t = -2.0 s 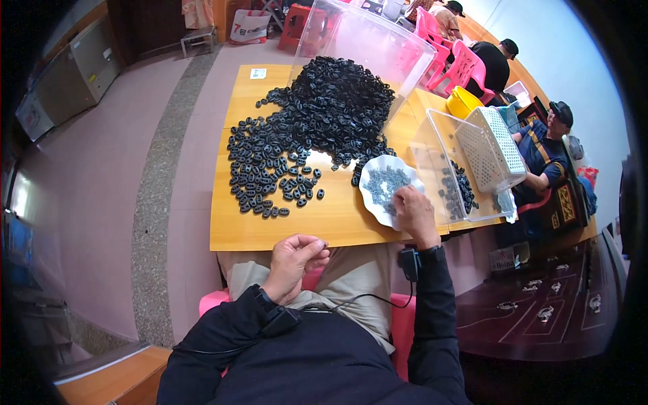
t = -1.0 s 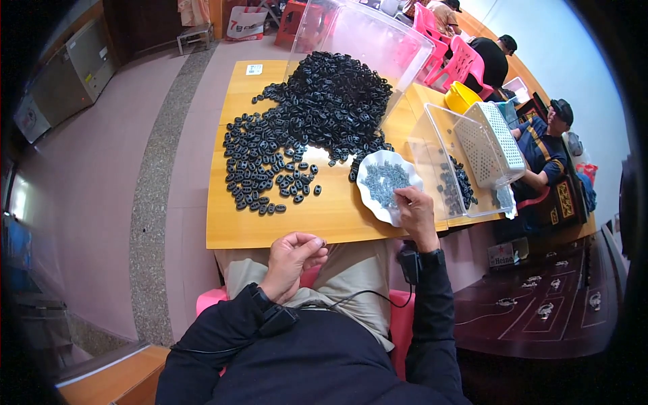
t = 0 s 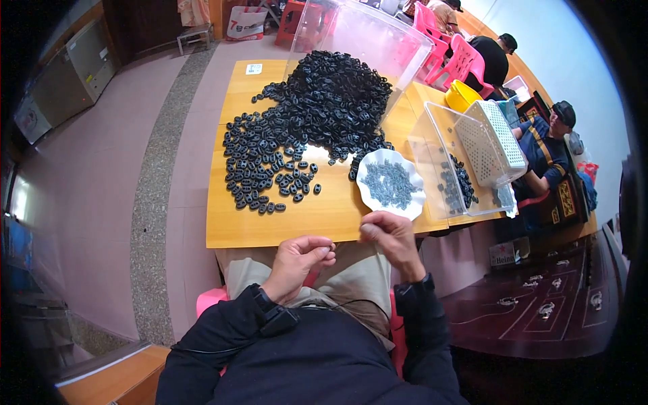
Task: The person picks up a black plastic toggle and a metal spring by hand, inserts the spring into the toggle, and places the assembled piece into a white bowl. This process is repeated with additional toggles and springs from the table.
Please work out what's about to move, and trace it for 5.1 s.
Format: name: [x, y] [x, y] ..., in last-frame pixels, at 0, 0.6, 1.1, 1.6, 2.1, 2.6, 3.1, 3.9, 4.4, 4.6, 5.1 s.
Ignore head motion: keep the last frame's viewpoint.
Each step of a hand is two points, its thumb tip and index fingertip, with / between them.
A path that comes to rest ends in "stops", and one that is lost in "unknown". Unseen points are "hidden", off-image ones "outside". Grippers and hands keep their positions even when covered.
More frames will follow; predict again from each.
small metal spring: [361, 227] hidden hidden hidden hidden hidden [333, 242] stops
right hand: [364, 228]/[362, 227] [334, 248]/[334, 245] [333, 245]/[338, 246] [336, 245]/[338, 242] [366, 224]/[367, 215] [332, 244]/[331, 240] [339, 239]/[337, 239] [336, 245]/[336, 245] [339, 244]/[337, 247] [338, 245]/[336, 247] [335, 249]/[335, 248]

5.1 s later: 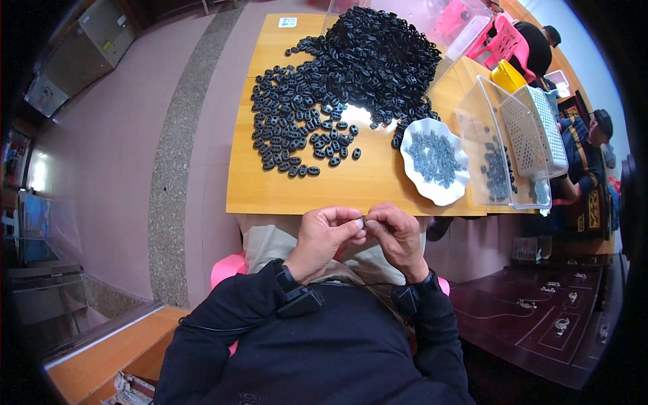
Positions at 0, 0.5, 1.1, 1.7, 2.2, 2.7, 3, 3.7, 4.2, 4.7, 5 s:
small black plastic toggle insert: [363, 220] [362, 215] [358, 209] [341, 195] [336, 193] [340, 196] [342, 199] [347, 203] [351, 206] [361, 217] [362, 217]
black oval toggle shell: [334, 162] [334, 162] [334, 162] [336, 170] [357, 179] [378, 189] [376, 191] [370, 197] [369, 197] [362, 202] [364, 202]
small metal spring: [366, 220] [364, 214] [362, 209] [346, 193] [341, 191] [344, 195] [346, 198] [351, 203] [356, 204] hidden hidden
left hand: [358, 221]/[361, 217] [356, 216]/[359, 211] [351, 210]/[353, 204] [334, 198]/[336, 192] [331, 196]/[332, 189] [332, 198]/[333, 192] [336, 200]/[337, 195] [339, 204]/[342, 199] [345, 208]/[347, 201] [355, 215]/[357, 199] [355, 217]/[357, 201]
right hand: [370, 223]/[370, 222] [370, 216]/[365, 216] [377, 202]/[370, 199] [348, 180]/[346, 167] [357, 221]/[357, 212] [383, 191]/[374, 175] [379, 195]/[372, 182] [371, 208]/[367, 189] [372, 207]/[366, 189] [368, 208]/[363, 197] [369, 206]/[364, 195]

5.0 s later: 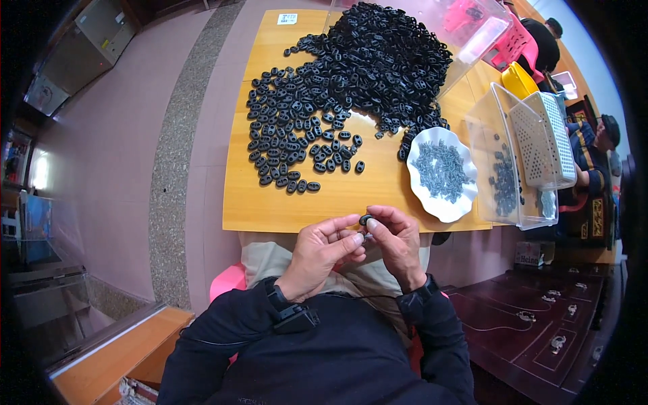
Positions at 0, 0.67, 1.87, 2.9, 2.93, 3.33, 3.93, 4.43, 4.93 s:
small black plastic toggle insert: [363, 236] [357, 230] [353, 226] [356, 229] [356, 229] [360, 235] hidden hidden hidden
black oval toggle shell: [366, 220] [362, 219] [362, 223] [360, 228] [360, 228] [363, 234] [363, 231] [469, 209] hidden
left hand: [356, 238]/[359, 218] [348, 229]/[351, 219] [346, 227]/[348, 221] [349, 231]/[352, 223] [349, 231]/[352, 224] [353, 236]/[354, 230] [353, 234]/[355, 231] [346, 227]/[349, 228] [351, 231]/[354, 230]
right hand: [371, 223]/[366, 211] [365, 229]/[363, 210] [367, 231]/[359, 212] [364, 234]/[357, 218] [364, 235]/[357, 218] [368, 241]/[360, 222] [365, 240]/[357, 222] [467, 218]/[472, 202] [476, 206]/[477, 196]

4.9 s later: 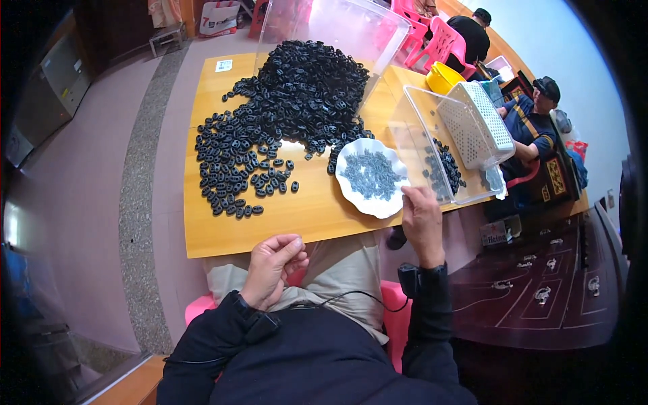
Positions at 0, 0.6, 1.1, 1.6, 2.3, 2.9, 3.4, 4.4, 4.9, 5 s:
small black plastic toggle insert: hidden hidden hidden hidden hidden hidden [284, 175] [313, 212] [316, 235] [314, 237]
right hand: [409, 196]/[407, 188] [405, 188]/[402, 179] [407, 186]/[404, 175] [395, 191]/[393, 182] [392, 188]/[390, 185] [388, 184]/[385, 179] [306, 187]/[294, 175] [319, 224]/[320, 213] [325, 241]/[322, 236] [323, 242]/[322, 238]

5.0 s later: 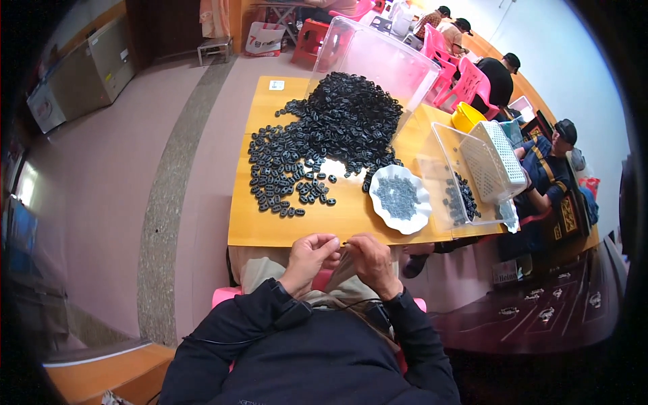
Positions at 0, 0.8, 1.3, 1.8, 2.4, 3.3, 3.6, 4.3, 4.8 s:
small metal spring: hidden hidden hidden [402, 206] [346, 243] [346, 247] [346, 247] [344, 249] [343, 244]
right hand: [352, 247]/[352, 243] [405, 218]/[406, 211] [404, 215]/[405, 215] [401, 212]/[401, 210] [349, 245]/[347, 244] [349, 249]/[348, 246] [349, 248]/[348, 246] [347, 250]/[346, 249] [346, 247]/[342, 247]

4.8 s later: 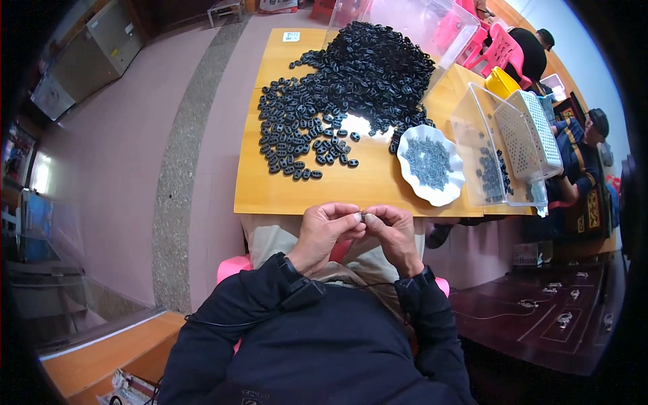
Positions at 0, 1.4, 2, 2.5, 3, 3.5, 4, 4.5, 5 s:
black oval toggle shell: [352, 163] [358, 173] [357, 191] [354, 199] [346, 199] [347, 202] [348, 197] stops
small black plastic toggle insert: [362, 216] [348, 203] [343, 199] [342, 198] [339, 195] [337, 194] [338, 194] [341, 198] [341, 199]
small metal spring: [364, 214] [351, 202] [347, 198] hidden hidden hidden hidden [345, 198] [345, 199]
left hand: [355, 216]/[358, 211] [344, 204]/[346, 200] [337, 201]/[339, 197] [337, 201]/[337, 196] [334, 200]/[334, 194] [331, 197]/[331, 191] [331, 197]/[332, 192] [334, 200]/[336, 196] [335, 201]/[339, 197]
right hand: [368, 218]/[364, 217] [361, 178]/[366, 171] [361, 198]/[358, 190] [359, 208]/[353, 196] [355, 206]/[348, 200] [352, 212]/[341, 199] [354, 205]/[346, 193] [359, 200]/[354, 186] [358, 205]/[351, 191]

